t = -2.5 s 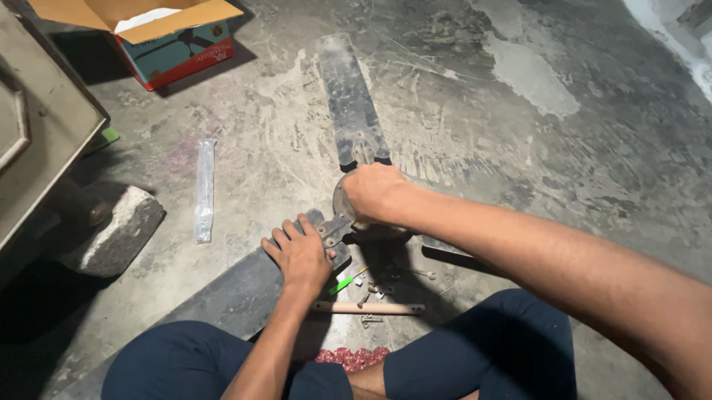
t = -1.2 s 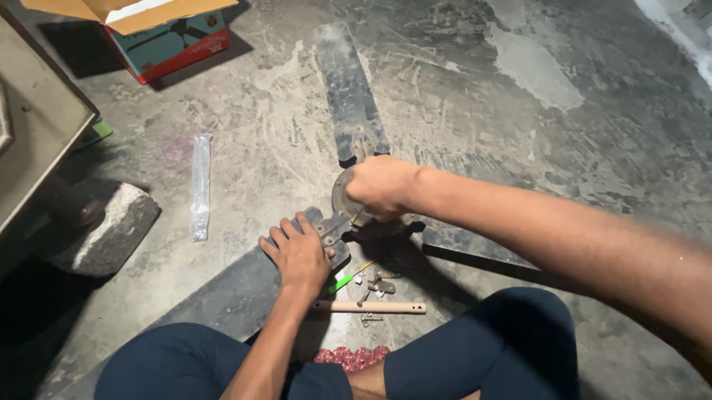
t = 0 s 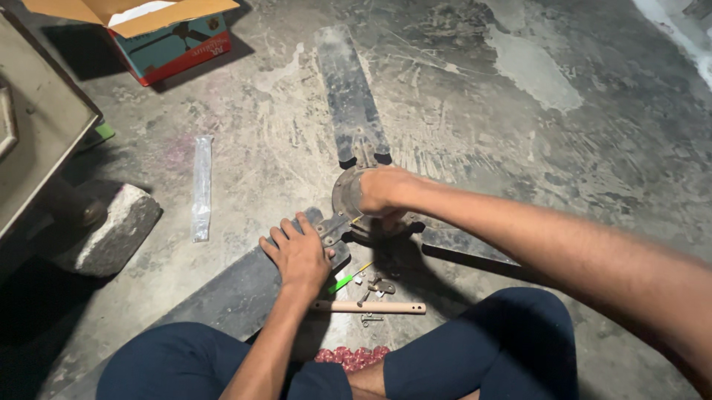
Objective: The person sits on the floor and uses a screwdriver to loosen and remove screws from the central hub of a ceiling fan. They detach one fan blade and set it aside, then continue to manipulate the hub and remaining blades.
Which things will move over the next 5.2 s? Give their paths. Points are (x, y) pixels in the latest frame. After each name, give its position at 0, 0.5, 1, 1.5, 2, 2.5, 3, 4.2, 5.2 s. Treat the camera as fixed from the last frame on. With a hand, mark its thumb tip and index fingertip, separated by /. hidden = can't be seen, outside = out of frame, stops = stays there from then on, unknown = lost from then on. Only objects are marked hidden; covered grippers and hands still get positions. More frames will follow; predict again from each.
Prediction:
right hand: (369, 204)/(374, 202) (365, 211)/(364, 203) (362, 211)/(364, 207) (376, 209)/(376, 199) (355, 209)/(356, 194) (358, 205)/(360, 195) (364, 200)/(367, 190) (364, 228)/(374, 221) (361, 218)/(367, 213)

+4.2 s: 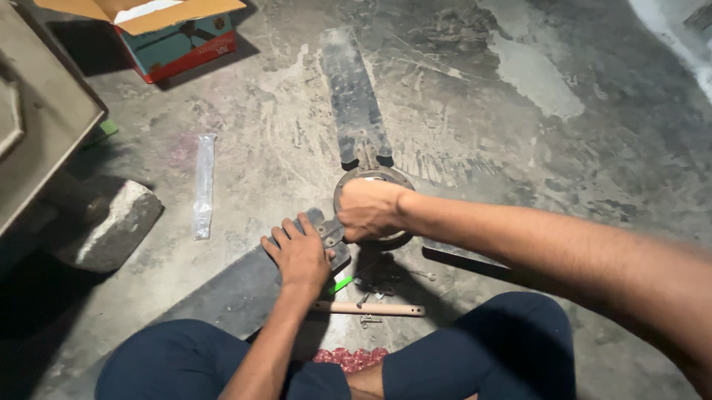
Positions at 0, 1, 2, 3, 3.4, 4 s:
right hand: (367, 226)/(377, 220) (364, 216)/(370, 211) (385, 211)/(385, 208) (371, 204)/(369, 195) (372, 203)/(370, 198) (364, 204)/(364, 199)

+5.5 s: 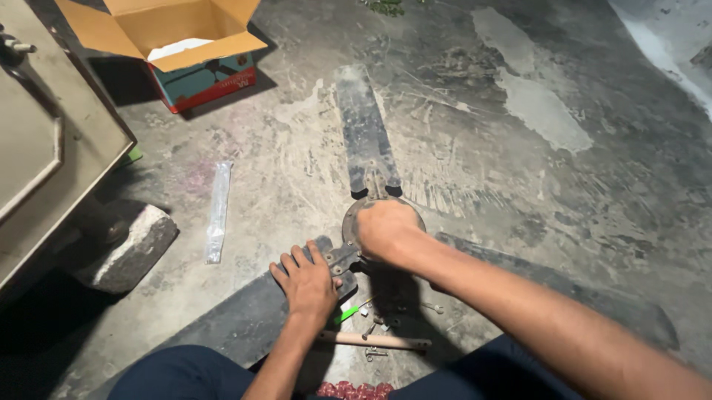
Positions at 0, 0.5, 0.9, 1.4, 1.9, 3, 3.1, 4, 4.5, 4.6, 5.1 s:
right hand: (370, 238)/(373, 234) (357, 245)/(359, 240) (362, 247)/(367, 243) (379, 235)/(384, 230) (380, 250)/(389, 244) (383, 245)/(386, 238) (383, 249)/(387, 240) (367, 230)/(370, 218) (392, 244)/(397, 241) (387, 246)/(391, 240) (383, 249)/(389, 244)

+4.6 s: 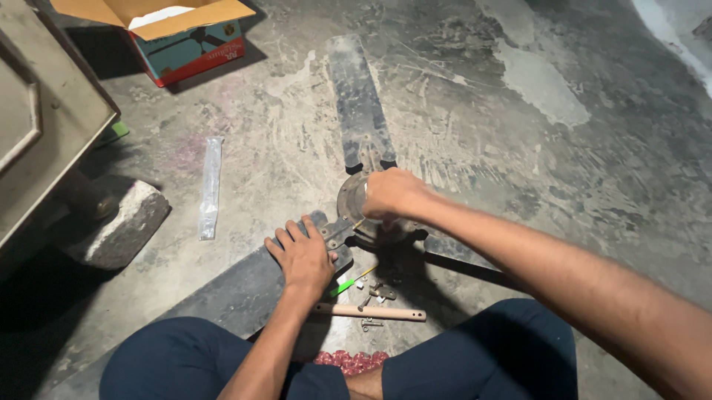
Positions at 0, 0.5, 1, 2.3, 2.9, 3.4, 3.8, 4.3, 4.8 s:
black-handled screwdriver: (360, 221) (360, 221) hidden hidden (370, 193) (368, 188) (368, 191) (372, 187) (364, 200)
left hand: (335, 258)/(301, 216) (334, 258)/(301, 218) (354, 228)/(358, 218) (359, 208)/(363, 196) (373, 198)/(375, 184) (370, 198)/(377, 183) (372, 202)/(373, 192) (375, 199)/(372, 184) (363, 200)/(371, 193)
right hand: (383, 216)/(387, 210) (379, 219)/(385, 214) (364, 220)/(374, 216) (374, 200)/(367, 193) (374, 183)/(388, 180) (379, 193)/(378, 190) (383, 197)/(370, 192) (374, 191)/(390, 190) (382, 194)/(369, 187)

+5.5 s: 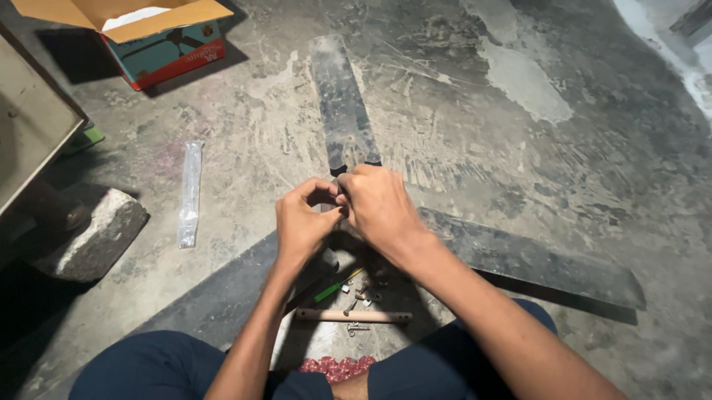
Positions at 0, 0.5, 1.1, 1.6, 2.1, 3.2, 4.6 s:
left hand: (343, 203)/(335, 194) (338, 209)/(341, 195) (347, 206)/(344, 185) (339, 205)/(339, 188) (334, 215)/(352, 193) (348, 207)/(358, 195) (341, 198)/(344, 186)
right hand: (339, 196)/(344, 191) (353, 208)/(328, 187) (352, 193)/(345, 177) (336, 205)/(334, 178) (348, 207)/(324, 194) (340, 200)/(350, 195) (335, 197)/(346, 181)

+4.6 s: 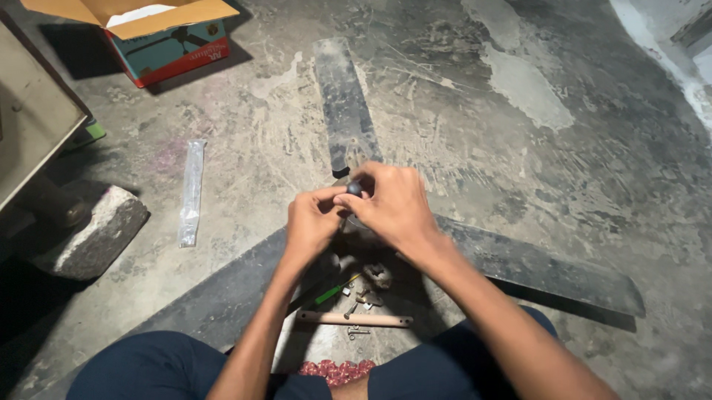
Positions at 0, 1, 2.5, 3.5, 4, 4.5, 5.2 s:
black-handled screwdriver: (354, 191) (356, 194) (286, 200) (282, 212) (286, 210) (309, 204) (349, 183)
small metal screw: hidden hidden (353, 244) (365, 297) (357, 314) hidden hidden
left hand: (349, 200)/(352, 188) (354, 209)/(354, 188) (281, 205)/(280, 186) (273, 204)/(273, 196) (275, 202)/(279, 194) (301, 202)/(301, 188) (337, 191)/(340, 173)
right hand: (344, 199)/(355, 184) (360, 200)/(352, 183) (357, 250)/(355, 236) (371, 294)/(371, 291) (364, 314)/(364, 308) (367, 259)/(367, 255) (350, 188)/(352, 173)

